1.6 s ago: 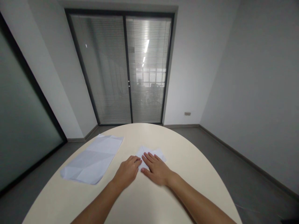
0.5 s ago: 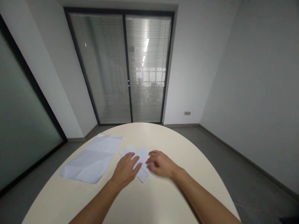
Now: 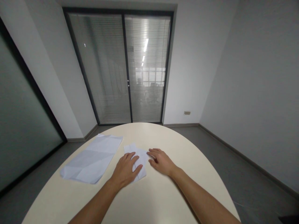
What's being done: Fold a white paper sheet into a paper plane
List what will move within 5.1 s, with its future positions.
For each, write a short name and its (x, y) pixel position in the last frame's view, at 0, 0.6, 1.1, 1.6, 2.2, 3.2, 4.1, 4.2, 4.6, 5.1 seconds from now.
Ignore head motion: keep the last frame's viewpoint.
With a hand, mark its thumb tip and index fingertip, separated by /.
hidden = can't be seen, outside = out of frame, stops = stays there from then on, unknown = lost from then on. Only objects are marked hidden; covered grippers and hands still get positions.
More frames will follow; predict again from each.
folded white paper sheet: (137, 162) (138, 157) (140, 156) (143, 153) (143, 150) (143, 159) (146, 165) (146, 165) (146, 164) (146, 159)
left hand: (140, 165)/(139, 158) (141, 168)/(141, 161) (139, 165)/(142, 164) (134, 160)/(136, 160) (131, 155)/(131, 155) (130, 157)/(130, 156) (136, 170)/(143, 162) (137, 171)/(144, 163) (142, 171)/(145, 162) (139, 165)/(140, 157)
right hand: (151, 160)/(146, 154) (149, 160)/(146, 159) (150, 160)/(146, 159) (151, 157)/(150, 155) (155, 150)/(155, 152) (157, 152)/(156, 151) (144, 165)/(141, 158) (144, 165)/(142, 155) (149, 159)/(147, 151) (155, 155)/(153, 149)

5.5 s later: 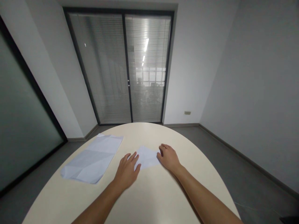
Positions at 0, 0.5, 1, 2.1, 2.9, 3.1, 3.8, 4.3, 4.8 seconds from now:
right hand: (159, 153)/(159, 151) (158, 152)/(158, 149) (159, 152)/(157, 151) (151, 159)/(154, 153) (151, 159)/(154, 153) (151, 159)/(154, 153) (151, 158)/(152, 157) (152, 158)/(151, 153) (154, 162)/(152, 153)

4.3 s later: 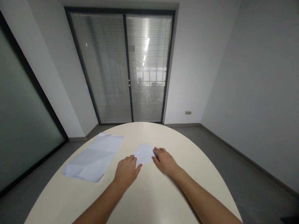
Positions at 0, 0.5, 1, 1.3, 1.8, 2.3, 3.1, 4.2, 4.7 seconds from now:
left hand: (140, 164)/(136, 163) (140, 164)/(136, 163) (139, 163)/(136, 163) (139, 163)/(136, 162) (135, 159)/(135, 160) (132, 157)/(133, 155) (130, 158)/(134, 151) (143, 164)/(144, 157) (143, 166)/(144, 158)
right hand: (153, 157)/(152, 152) (155, 161)/(153, 152) (156, 160)/(153, 153) (156, 159)/(154, 149) (155, 156)/(155, 144) (159, 152)/(157, 144) (159, 153)/(157, 145) (153, 159)/(154, 153) (154, 158)/(155, 159)

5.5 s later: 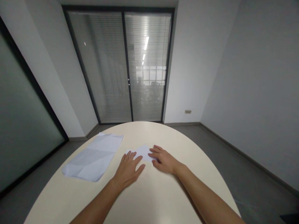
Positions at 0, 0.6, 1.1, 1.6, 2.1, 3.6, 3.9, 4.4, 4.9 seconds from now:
folded white paper sheet: (144, 154) (144, 160) (141, 162) (140, 161) (143, 159) (145, 153) stops
left hand: (142, 165)/(142, 158) (144, 165)/(142, 159) (144, 170)/(141, 162) (143, 170)/(143, 164) (141, 167)/(144, 162) (136, 156)/(138, 154) (133, 155)/(134, 151) (130, 157)/(132, 151) (129, 158)/(132, 152)
right hand: (154, 162)/(147, 156) (152, 161)/(147, 156) (150, 161)/(146, 158) (148, 167)/(145, 161) (148, 168)/(146, 164) (154, 152)/(152, 151) (155, 152)/(152, 146) (157, 152)/(155, 148) (157, 152)/(155, 151)

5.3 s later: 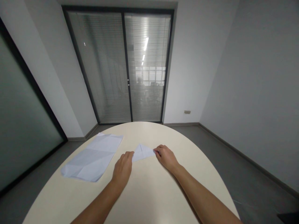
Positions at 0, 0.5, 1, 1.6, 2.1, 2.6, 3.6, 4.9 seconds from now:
left hand: (128, 160)/(133, 154) (131, 161)/(134, 159) (133, 159)/(133, 160) (132, 159)/(133, 157) (132, 159)/(132, 161) (131, 157)/(132, 159) (135, 157)/(136, 150) (139, 162)/(141, 155)
right hand: (156, 152)/(153, 151) (152, 157)/(152, 158) (152, 156)/(151, 155) (146, 163)/(150, 150) (151, 157)/(149, 154) (155, 155)/(149, 151) (157, 150)/(148, 146) (146, 166)/(141, 156)

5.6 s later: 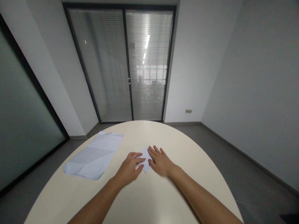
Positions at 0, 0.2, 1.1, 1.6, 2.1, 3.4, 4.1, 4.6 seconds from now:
left hand: (142, 165)/(146, 160) (143, 166)/(147, 161) (138, 159)/(141, 156) (140, 163)/(145, 159) (140, 162)/(144, 160) (138, 157)/(140, 160) (136, 155)/(137, 157) (134, 155)/(136, 154)
right hand: (149, 161)/(148, 150) (149, 161)/(145, 150) (146, 167)/(145, 152) (146, 167)/(148, 150) (146, 166)/(145, 153) (149, 158)/(148, 159) (150, 155)/(147, 151) (151, 153)/(146, 151)

